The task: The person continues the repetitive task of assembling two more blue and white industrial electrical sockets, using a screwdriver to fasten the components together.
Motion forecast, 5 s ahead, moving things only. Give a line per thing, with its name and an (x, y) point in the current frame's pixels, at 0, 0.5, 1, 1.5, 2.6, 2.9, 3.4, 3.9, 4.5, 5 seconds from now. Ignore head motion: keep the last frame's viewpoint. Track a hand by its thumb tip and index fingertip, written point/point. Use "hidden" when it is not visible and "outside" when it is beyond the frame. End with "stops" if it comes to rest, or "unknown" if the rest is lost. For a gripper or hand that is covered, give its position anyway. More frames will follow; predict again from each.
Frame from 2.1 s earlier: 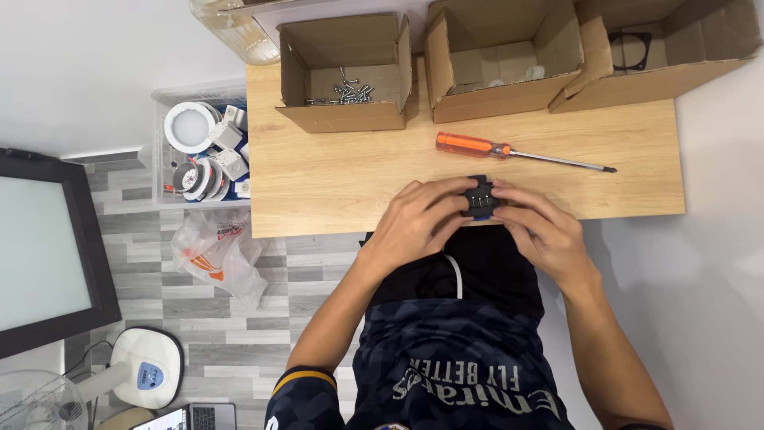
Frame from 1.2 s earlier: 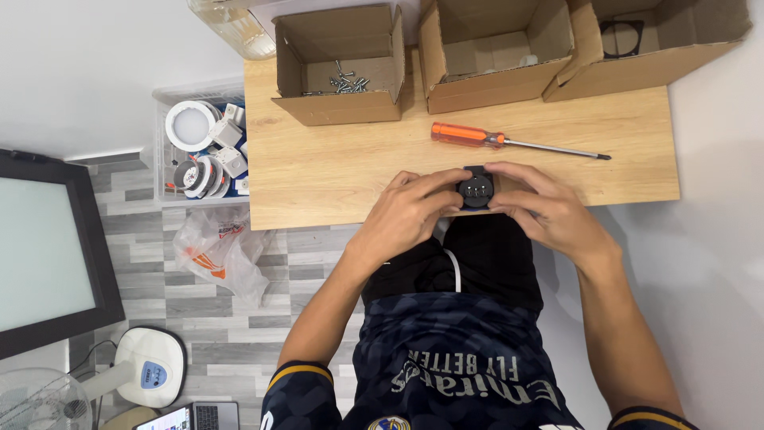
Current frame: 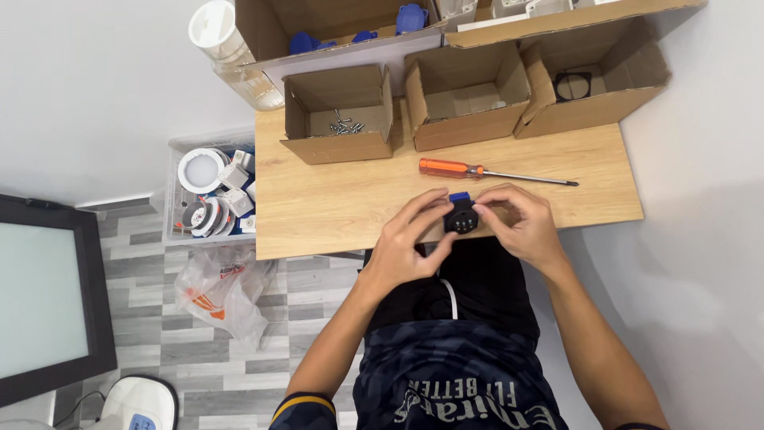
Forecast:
blue socket with black back: (461, 214) (462, 212) (418, 205) (408, 203) (374, 196) (394, 196) (439, 202) (438, 202) (437, 204) (436, 209)
white socket housing: hidden outside outside outside (444, 199) (440, 205) (456, 206) (453, 209) (439, 218) (437, 221)
left hand: (457, 236)/(456, 211) (455, 219)/(458, 208) (441, 227)/(431, 180) (433, 222)/(412, 181) (389, 222)/(368, 169) (410, 225)/(381, 165) (447, 232)/(450, 179) (448, 231)/(454, 187) (450, 238)/(445, 188) (454, 235)/(437, 193)
right hand: (479, 212)/(480, 207) (478, 216)/(480, 212) (492, 130)/(493, 117) outside (439, 228)/(454, 192) (439, 232)/(462, 183) (439, 231)/(457, 184) (440, 230)/(462, 184) (443, 238)/(459, 187) (447, 242)/(453, 189)

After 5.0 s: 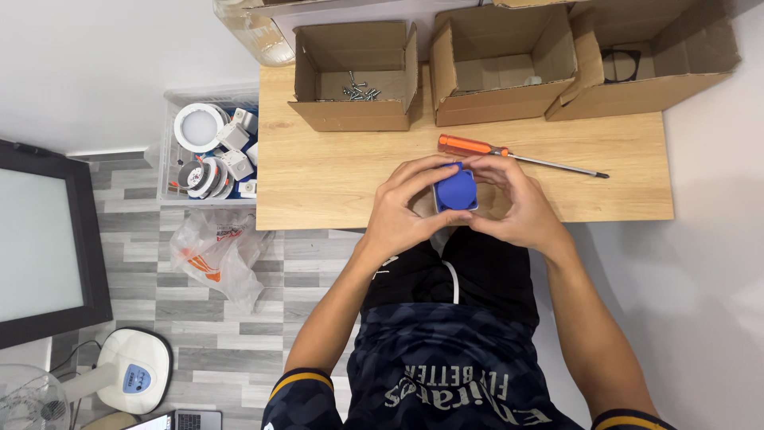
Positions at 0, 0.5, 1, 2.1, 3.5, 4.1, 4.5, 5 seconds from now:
blue socket with black back: (455, 190) (454, 192) (455, 193) (450, 184) (442, 177) (434, 187) (436, 190) (439, 194)
white socket housing: (455, 203) (452, 204) (454, 200) (448, 195) (441, 188) (433, 197) stops
small white threaded plug: hidden hidden hidden hidden (498, 79) (477, 189) (470, 192) (470, 192)
left hand: (473, 220)/(460, 173) (477, 216)/(466, 174) (471, 216)/(465, 183) (461, 215)/(469, 176) (456, 206)/(452, 170) (451, 217)/(444, 177) (452, 221)/(447, 180) (454, 223)/(452, 190)
right hand: (462, 226)/(476, 169) (461, 225)/(471, 173) (465, 222)/(473, 176) (471, 213)/(462, 185) (498, 98)/(493, 87) (478, 206)/(479, 186) (471, 204)/(470, 189) (470, 203)/(473, 193)

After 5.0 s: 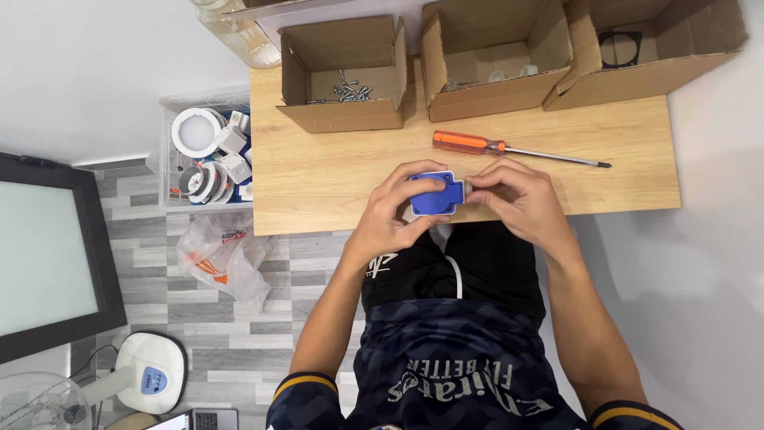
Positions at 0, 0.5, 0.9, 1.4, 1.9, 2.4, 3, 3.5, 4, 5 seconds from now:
blue socket with black back: (436, 193) (447, 194) (450, 189) (448, 184) (454, 199) (449, 186) (455, 200) (445, 193) (453, 199) (458, 203)
white socket housing: (434, 199) (453, 175) (451, 179) (451, 179) (459, 175) (452, 177) (463, 174) (455, 169) (457, 171) (454, 207)
small white threaded plug: (468, 189) (477, 171) (477, 171) (477, 172) hidden hidden hidden hidden hidden hidden
orange-handled screwdriver: (501, 147) (501, 147) (501, 147) (501, 147) (501, 147) (501, 147) (501, 147) (501, 147) (501, 147) (627, 75)
left hand: (453, 222)/(449, 189) (457, 201)/(465, 193) (460, 201)/(465, 186) (466, 206)/(459, 178) (460, 202)/(472, 201) (466, 201)/(457, 176) (463, 204)/(471, 205) (461, 202)/(454, 190) (461, 198)/(471, 199) (474, 224)/(476, 192)
right hand: (469, 200)/(472, 190) (482, 172)/(474, 175) (484, 160)/(486, 195) (481, 184)/(478, 172) (480, 155)/(492, 202) (480, 172)/(474, 166) (493, 148)/(504, 192) (479, 175)/(476, 173) (480, 154)/(486, 171) (651, 78)/(672, 13)

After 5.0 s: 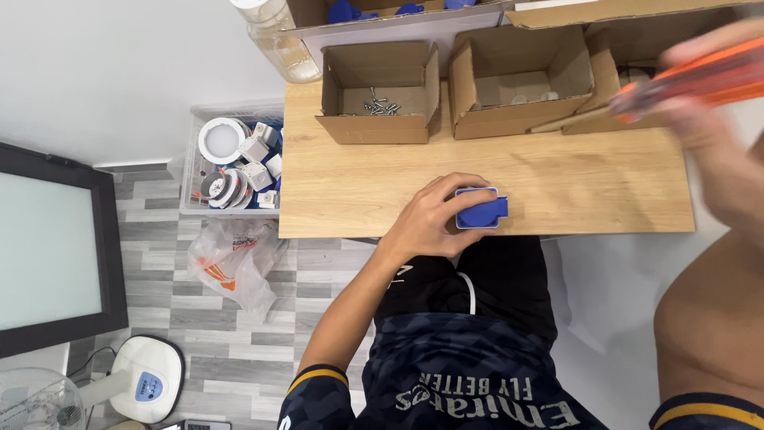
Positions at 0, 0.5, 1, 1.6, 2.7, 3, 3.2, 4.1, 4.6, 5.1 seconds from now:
blue socket with black back: (481, 210) (478, 206) (477, 204) (473, 191) stops
orange-handled screwdriver: (645, 98) (465, 59) (432, 100) (506, 46) (540, 56) (533, 55) (530, 55) (538, 60) (544, 64) (563, 77)
small metal screw: hidden hidden hidden (386, 62) (389, 65) (381, 65) (379, 67) (386, 66) (390, 70) (412, 92)
left hand: (492, 234)/(496, 203) (494, 231)/(495, 195) (493, 227)/(492, 191) (492, 217)/(486, 179) (393, 73)/(393, 64) (380, 73)/(385, 61) (381, 77)/(380, 64) (392, 75)/(391, 67) (397, 74)/(392, 71) (415, 97)/(411, 91)
right hand: (668, 100)/(687, 45) (487, 81)/(539, 64) (447, 116)/(470, 94) (537, 59)/(605, 42) (581, 66)/(674, 59) (575, 68)/(663, 56) (573, 66)/(660, 53) (581, 72)/(675, 59) (588, 78)/(687, 64) (599, 96)/(675, 49)

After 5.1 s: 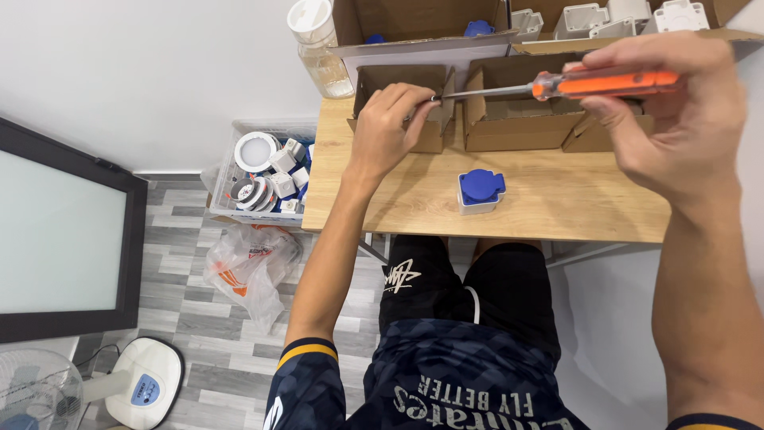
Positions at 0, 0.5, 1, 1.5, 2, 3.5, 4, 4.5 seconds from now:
orange-handled screwdriver: (556, 86) (568, 85) (543, 96) (533, 101) (526, 102) (508, 97) stops
small metal screw: (434, 98) (475, 147) (495, 162) (492, 171) (493, 174) stops
left hand: (436, 108)/(434, 103) (477, 155)/(479, 149) (492, 170)/(495, 168) (488, 169)/(498, 172) (508, 215)/(503, 180) stops
right hand: (585, 99)/(637, 60) (598, 76)/(625, 21) (543, 85)/(562, 68) (528, 90)/(548, 64) (502, 101)/(542, 71) (493, 77)/(516, 88) (493, 93)/(526, 96) (502, 86)/(518, 79)

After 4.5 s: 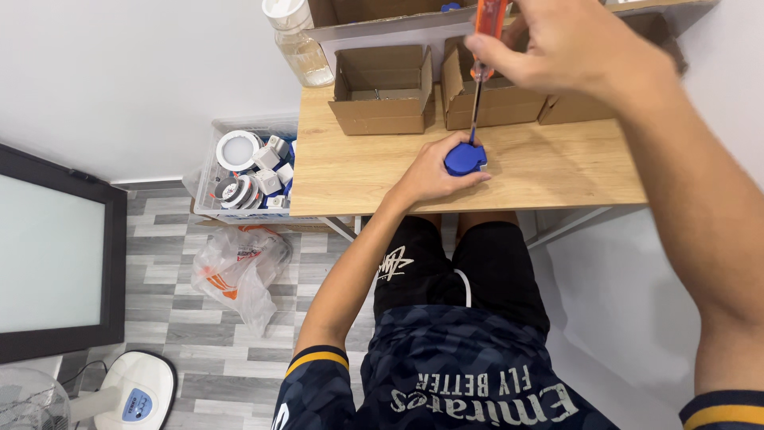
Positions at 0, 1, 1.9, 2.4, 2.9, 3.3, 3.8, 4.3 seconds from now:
blue socket with black back: (464, 159) (466, 157) (470, 150) (474, 143) stops
orange-handled screwdriver: (482, 64) (493, 72) (503, 47) (521, 48) (507, 22) (516, 56) (513, 41) (520, 47)
left hand: (492, 184)/(481, 157) (492, 183)/(483, 154) (491, 176)/(486, 144) (494, 169)/(492, 133) (486, 170)/(487, 135) stops
right hand: (476, 51)/(491, 43) (488, 67)/(517, 60) (493, 55)/(506, 6) (510, 69)/(502, 19) (503, 53)/outside (530, 75)/(515, 34) (487, 80)/(492, 13) (526, 74)/(502, 24)

